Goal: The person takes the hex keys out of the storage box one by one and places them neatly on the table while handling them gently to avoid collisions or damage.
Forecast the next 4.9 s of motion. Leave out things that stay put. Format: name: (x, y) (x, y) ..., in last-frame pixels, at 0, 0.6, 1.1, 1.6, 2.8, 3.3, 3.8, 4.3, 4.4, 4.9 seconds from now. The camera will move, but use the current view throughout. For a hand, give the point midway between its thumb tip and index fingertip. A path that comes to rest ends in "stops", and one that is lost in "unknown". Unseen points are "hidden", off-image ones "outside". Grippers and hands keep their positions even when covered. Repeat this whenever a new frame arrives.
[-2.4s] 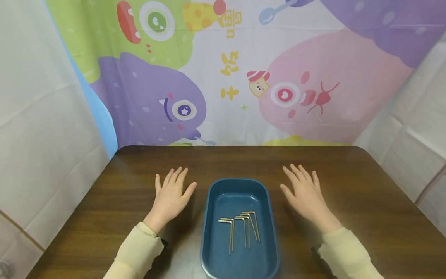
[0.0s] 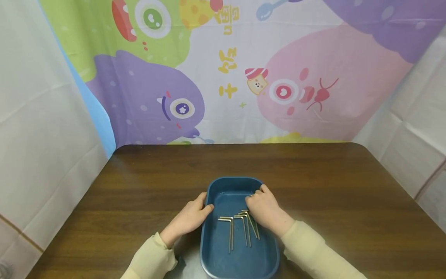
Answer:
L-shaped metal hex key: (254, 221) (257, 222) (253, 220) (254, 218) (254, 203) (262, 199) (271, 195) (283, 196) (284, 198) (286, 207)
right hand: (248, 201) (249, 201) (246, 201) (243, 200) (248, 188) (255, 184) (264, 180) (275, 181) (276, 182) (278, 192)

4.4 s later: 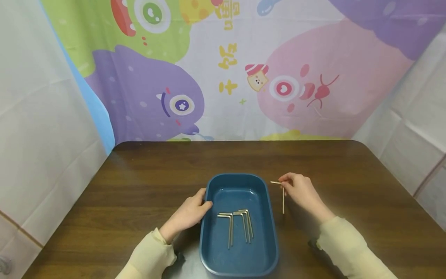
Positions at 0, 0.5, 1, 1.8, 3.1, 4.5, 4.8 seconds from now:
L-shaped metal hex key: (284, 195) (285, 204) stops
right hand: (276, 179) (277, 189) (277, 193) (278, 195) (277, 193) (239, 198) (240, 200)

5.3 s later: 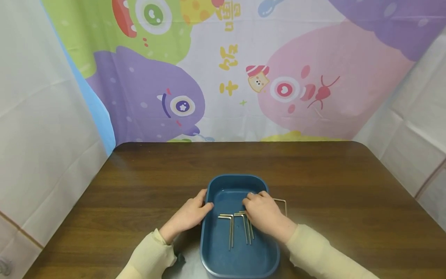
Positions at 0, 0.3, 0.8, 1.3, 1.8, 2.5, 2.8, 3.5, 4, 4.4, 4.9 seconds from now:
L-shaped metal hex key: (250, 222) (251, 222) (250, 222) (250, 223) (253, 227) (253, 228) (251, 227) (250, 225) (251, 219) (249, 216) (247, 205)

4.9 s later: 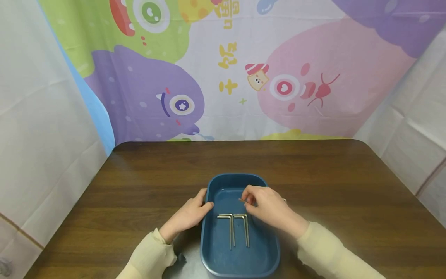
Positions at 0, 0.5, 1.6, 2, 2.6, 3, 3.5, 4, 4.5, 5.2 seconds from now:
L-shaped metal hex key: (247, 204) (249, 200) (255, 198) (258, 196) (264, 196) (265, 197) (269, 196) (274, 194) (283, 192) (290, 194)
right hand: (242, 199) (243, 194) (249, 185) (250, 183) (254, 182) (257, 183) (260, 181) (266, 180) (275, 178) (282, 179)

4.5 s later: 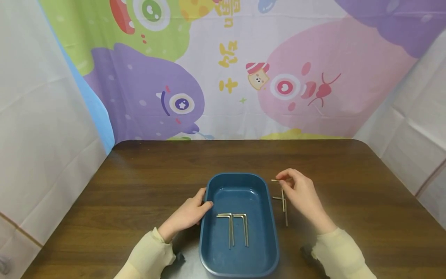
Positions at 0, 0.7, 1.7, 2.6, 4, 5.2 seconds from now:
L-shaped metal hex key: (283, 192) (290, 194) (292, 203) (292, 205) (291, 205) hidden
right hand: (275, 178) (282, 179) (283, 190) (284, 193) (285, 192) (262, 190)

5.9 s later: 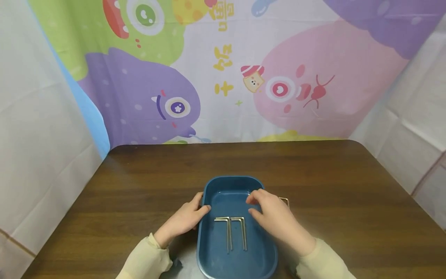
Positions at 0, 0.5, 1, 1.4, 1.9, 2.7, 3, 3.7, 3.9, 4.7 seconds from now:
L-shaped metal hex key: (245, 229) (245, 229) (245, 229) (245, 230) (245, 229) (243, 222) (243, 222) (244, 225) (244, 225) (241, 211)
right hand: (245, 204) (238, 214) (238, 221) (239, 222) (242, 220) (246, 220) (246, 221) (247, 220) (247, 221) (243, 212)

